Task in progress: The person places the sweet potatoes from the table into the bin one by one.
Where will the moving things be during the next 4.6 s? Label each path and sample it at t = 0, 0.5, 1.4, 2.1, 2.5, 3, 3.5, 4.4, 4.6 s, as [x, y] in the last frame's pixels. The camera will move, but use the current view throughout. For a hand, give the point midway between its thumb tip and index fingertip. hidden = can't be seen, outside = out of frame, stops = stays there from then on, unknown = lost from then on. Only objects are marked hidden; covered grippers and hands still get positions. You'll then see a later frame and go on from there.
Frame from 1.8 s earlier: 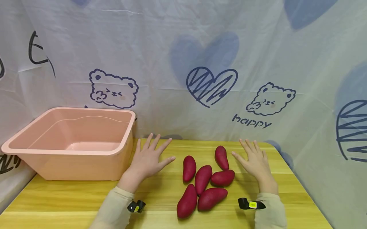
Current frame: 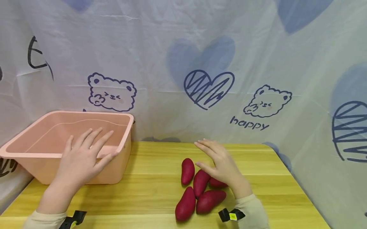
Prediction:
dark red sweet potato: [185, 205] [185, 205] [185, 205] [184, 206] [183, 205] [179, 202] [172, 194] [151, 172] [146, 166]
left hand: [118, 141] [106, 141] [90, 139] unknown
right hand: [193, 152] [181, 173] [176, 204] [176, 207] [177, 208] [172, 204] [164, 196] [144, 175] [139, 168]

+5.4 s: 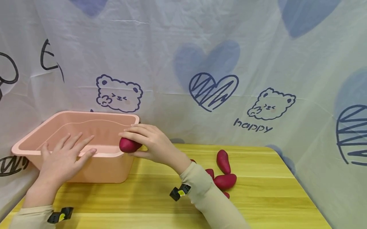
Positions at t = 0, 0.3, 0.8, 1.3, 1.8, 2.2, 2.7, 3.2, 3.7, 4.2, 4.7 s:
dark red sweet potato: [132, 141] [121, 136] [113, 128] [115, 125] [113, 129] [113, 129] [116, 150] hidden hidden hidden hidden
right hand: [126, 144] [116, 138] [109, 129] [111, 123] [110, 127] [110, 128] [109, 127] [109, 126] [110, 129] [115, 138] [126, 145]

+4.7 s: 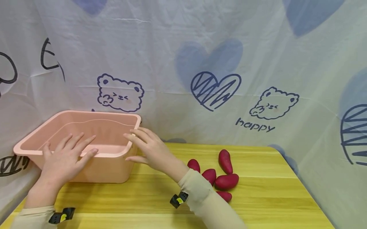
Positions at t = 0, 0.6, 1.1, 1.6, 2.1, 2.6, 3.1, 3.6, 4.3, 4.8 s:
dark red sweet potato: [220, 199] [220, 199] [220, 199] [220, 199] [220, 199] [220, 199] [215, 202] [214, 206] [214, 202] [213, 196]
right hand: [128, 145] [152, 150] [173, 159] [187, 176] [196, 191] [201, 200] [204, 203] [204, 204] [204, 200] [202, 194]

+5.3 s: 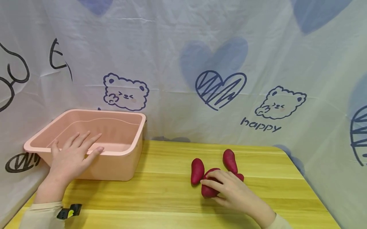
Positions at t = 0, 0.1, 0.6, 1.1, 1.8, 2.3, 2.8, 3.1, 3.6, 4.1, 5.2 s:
dark red sweet potato: [214, 187] [212, 186] [199, 177] [183, 164] [157, 147] [140, 136] [127, 126] [124, 124] [120, 129] [120, 130] hidden
right hand: [203, 187] [201, 185] [191, 178] [177, 165] [153, 147] [137, 135] [125, 127] [122, 125] [120, 128] [120, 129] [122, 127]

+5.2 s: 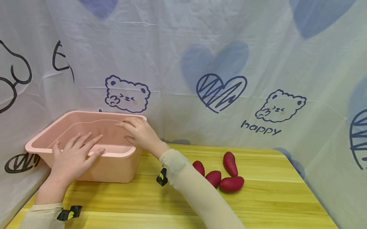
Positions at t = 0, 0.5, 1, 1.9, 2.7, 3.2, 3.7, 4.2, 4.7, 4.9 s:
right hand: [123, 129] [127, 130] [134, 133] [168, 137] [193, 154] [205, 164] [213, 172] [217, 178] [222, 181] [223, 181]

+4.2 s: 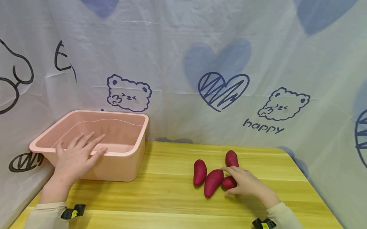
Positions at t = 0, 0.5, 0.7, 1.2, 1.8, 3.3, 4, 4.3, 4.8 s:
dark red sweet potato: [233, 183] [234, 183] [234, 183] [235, 181] [234, 175] [211, 162] [195, 156] [187, 154] [176, 148]
right hand: [220, 177] [225, 179] [226, 180] [226, 177] [225, 173] [202, 160] [188, 155] [180, 154] [170, 148]

